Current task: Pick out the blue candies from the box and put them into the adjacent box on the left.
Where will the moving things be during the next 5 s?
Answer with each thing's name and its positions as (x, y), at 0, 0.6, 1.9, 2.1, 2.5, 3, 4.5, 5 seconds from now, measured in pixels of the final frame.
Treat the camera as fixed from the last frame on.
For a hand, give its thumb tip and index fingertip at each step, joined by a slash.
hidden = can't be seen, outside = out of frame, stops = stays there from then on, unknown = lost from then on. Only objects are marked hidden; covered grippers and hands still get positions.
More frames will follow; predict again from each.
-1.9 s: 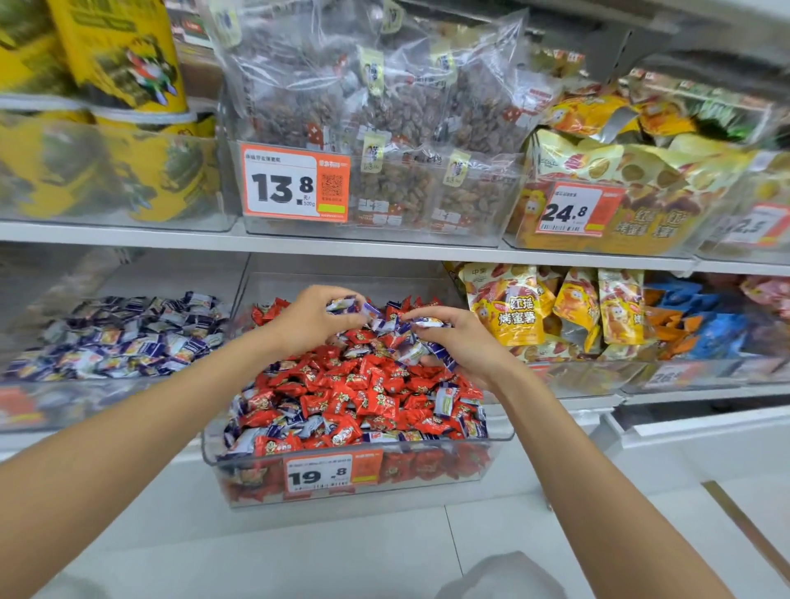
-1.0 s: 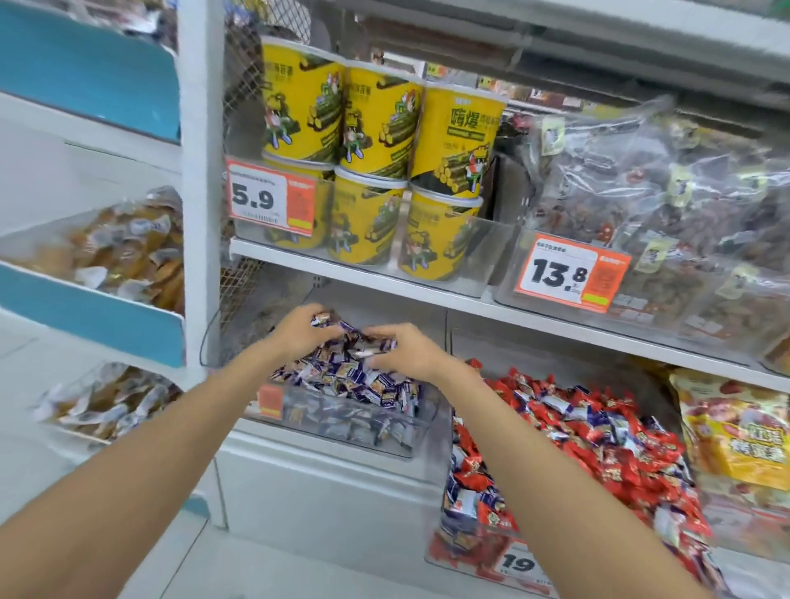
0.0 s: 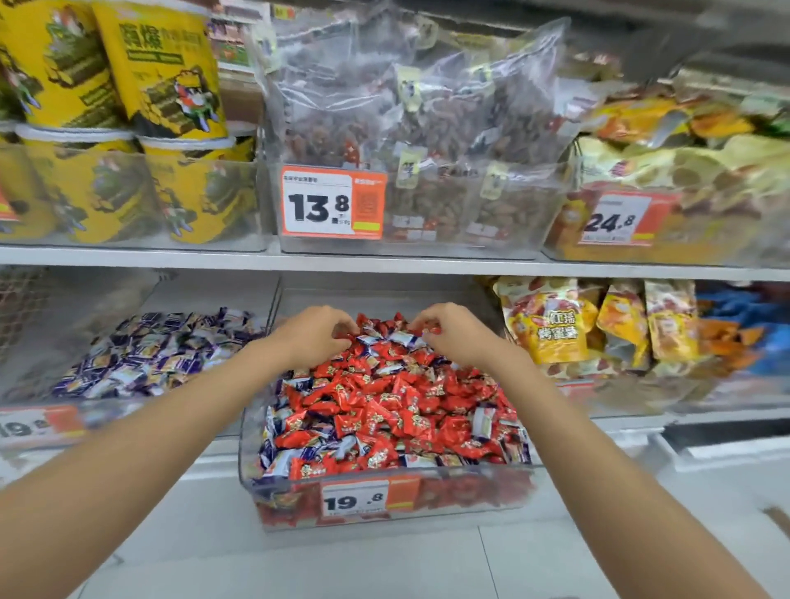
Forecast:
handful of blue candies: hidden (358, 327) (421, 342) (423, 347) (382, 324) (348, 330) (146, 341) hidden
handful of blue candies: hidden (427, 318) (508, 352) (486, 347) (448, 348) (402, 360) (229, 324) hidden
left hand: (352, 341)/(357, 333) (366, 333)/(367, 332) (441, 357)/(421, 350) (436, 363)/(426, 345) (391, 334)/(380, 310) (352, 342)/(344, 328) (154, 347)/(154, 334) (103, 357)/(106, 345)
right hand: (429, 335)/(411, 329) (422, 321)/(415, 322) (493, 332)/(475, 335) (460, 353)/(456, 353) (432, 366)/(431, 361) (394, 389)/(379, 340) (200, 334)/(215, 343) (183, 356)/(183, 332)

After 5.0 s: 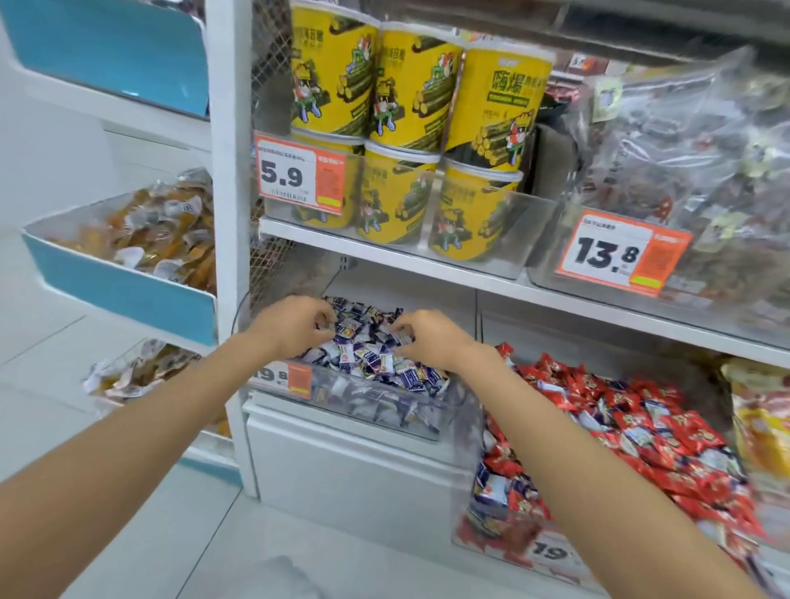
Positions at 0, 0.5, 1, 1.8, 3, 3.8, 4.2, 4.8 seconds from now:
handful of blue candies: hidden hidden (545, 388) (591, 384) (580, 383) (592, 390) (603, 413) (560, 366)
handful of blue candies: hidden hidden hidden (698, 416) (683, 440) (669, 435) (693, 432) (660, 410)
left hand: (335, 333)/(334, 323) (534, 413)/(535, 407) (555, 410)/(541, 398) (609, 401)/(610, 392) (609, 411)/(591, 407) (621, 411)/(611, 411) (629, 443)/(615, 441) (572, 365)/(574, 374)
right hand: (395, 350)/(393, 328) (634, 461)/(624, 448) (627, 442)/(594, 397) (683, 424)/(676, 401) (652, 457)/(655, 455) (644, 457)/(641, 437) (665, 446)/(691, 456) (633, 422)/(635, 427)

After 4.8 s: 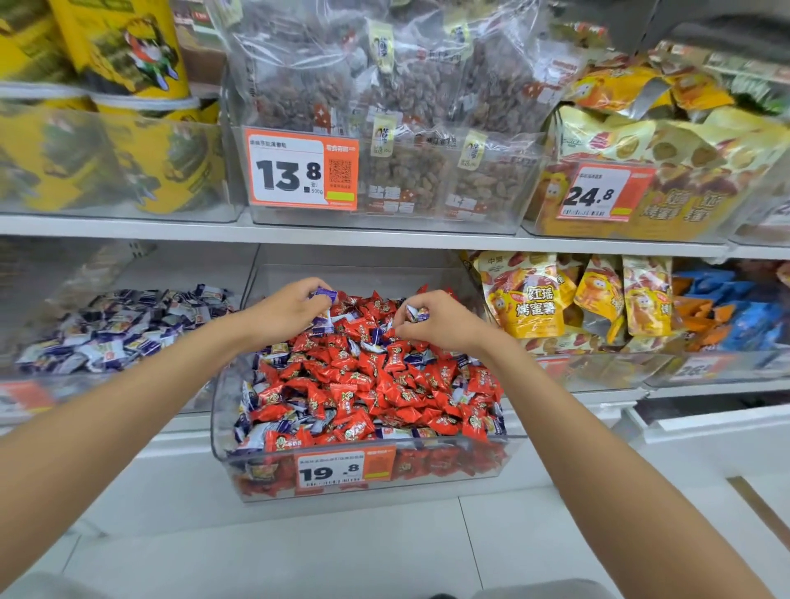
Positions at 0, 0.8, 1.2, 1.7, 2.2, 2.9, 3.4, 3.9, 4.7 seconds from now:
handful of blue candies: (322, 300) (201, 310) (191, 333) (195, 339) (189, 360) (71, 307) hidden hidden hidden
handful of blue candies: (416, 315) (359, 309) (271, 331) (318, 331) (327, 321) (156, 294) hidden hidden hidden
left hand: (332, 296)/(340, 304) (233, 305)/(243, 307) (235, 335)/(232, 326) (236, 333)/(229, 341) (232, 356)/(220, 371) (82, 323)/(89, 294) (153, 333)/(163, 328) (232, 355)/(243, 344) (245, 349)/(261, 330)
right hand: (397, 332)/(400, 337) (346, 327)/(338, 310) (257, 360)/(277, 345) (301, 358)/(314, 351) (312, 328)/(303, 329) (131, 319)/(136, 303) (275, 327)/(266, 322) (306, 396)/(294, 359) (355, 362)/(359, 347)

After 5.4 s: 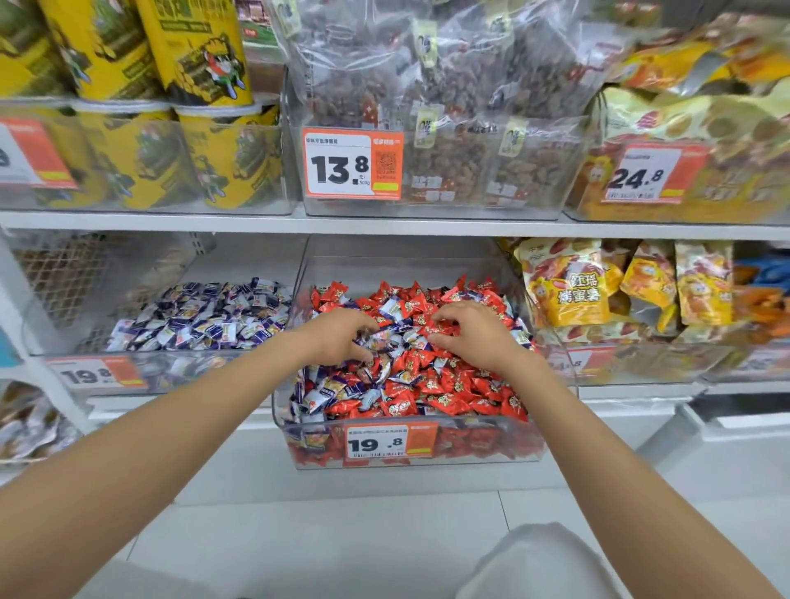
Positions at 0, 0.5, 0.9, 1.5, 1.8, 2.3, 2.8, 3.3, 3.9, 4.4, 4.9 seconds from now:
handful of blue candies: hidden (342, 317) (331, 313) (294, 311) (283, 316) (274, 317) (288, 318) (383, 363) (360, 374) (365, 355) (373, 346)
handful of blue candies: hidden hidden hidden hidden hidden (379, 339) (392, 335) (457, 330) (430, 356) (434, 315) (418, 337)
left hand: (373, 359)/(375, 326) (357, 317)/(365, 319) (333, 303)/(350, 298) (291, 296)/(306, 294) (277, 292)/(302, 302) (280, 287)/(276, 326) (306, 311)/(318, 308) (404, 384)/(394, 376) (376, 405)/(371, 392) (371, 377)/(388, 363) (381, 365)/(391, 339)
right hand: (427, 336)/(430, 318) (420, 312)/(408, 295) (355, 386)/(343, 344) (369, 340)/(350, 316) (329, 392)/(336, 381) (357, 353)/(364, 354) (372, 345)/(398, 345) (437, 337)/(427, 339) (415, 376)/(419, 370) (418, 320)/(410, 329) (426, 353)/(404, 330)

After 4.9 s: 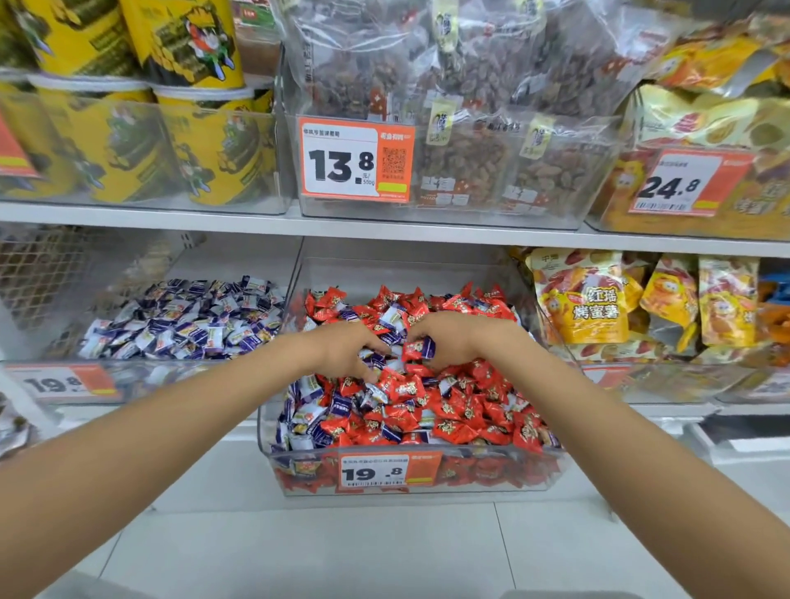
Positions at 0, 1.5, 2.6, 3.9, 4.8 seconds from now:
handful of blue candies: (372, 357) (368, 379) (297, 302) (132, 294) hidden
handful of blue candies: (420, 348) (416, 313) (440, 322) (252, 303) hidden
left hand: (379, 379)/(391, 350) (373, 419)/(372, 395) (320, 310)/(326, 292) (151, 296)/(148, 281) (273, 343)/(279, 328)
right hand: (428, 366)/(405, 340) (398, 331)/(391, 306) (429, 345)/(413, 332) (241, 328)/(253, 316) (373, 354)/(358, 349)

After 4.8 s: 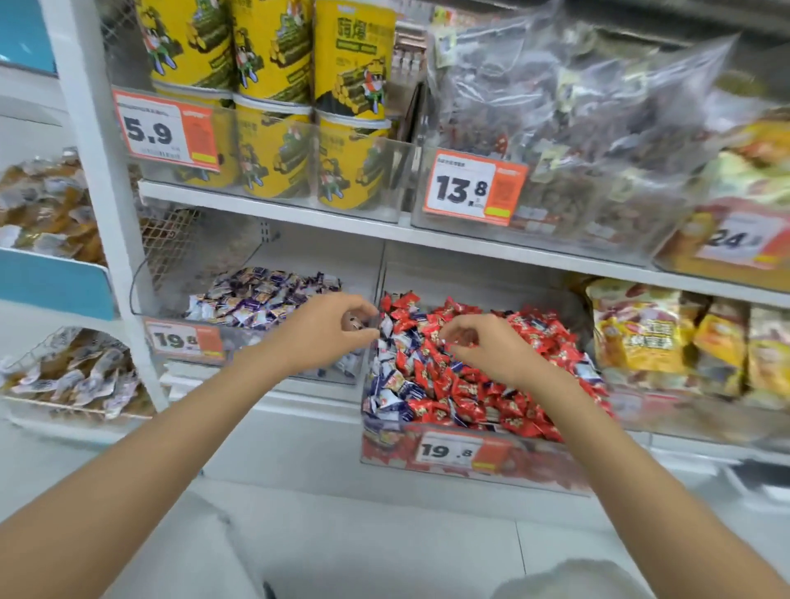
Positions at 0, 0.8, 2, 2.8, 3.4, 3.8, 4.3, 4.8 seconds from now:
handful of blue candies: hidden (411, 362) (524, 337) (529, 344) (581, 346) (573, 347) (559, 350) (560, 350)
handful of blue candies: hidden hidden hidden hidden (433, 318) (435, 340) (431, 366) (427, 387)
left hand: (375, 329)/(377, 318) (379, 336)/(388, 329) (461, 342)/(464, 332) (459, 329)/(465, 318) (423, 324)/(439, 325) (438, 362)/(441, 346) (450, 395)/(439, 380) (434, 411)/(436, 385)
right hand: (452, 352)/(439, 345) (400, 386)/(407, 371) (512, 321)/(499, 308) (516, 327)/(510, 317) (558, 317)/(542, 328) (546, 329)/(534, 336) (528, 334)/(518, 341) (525, 338)/(515, 346)

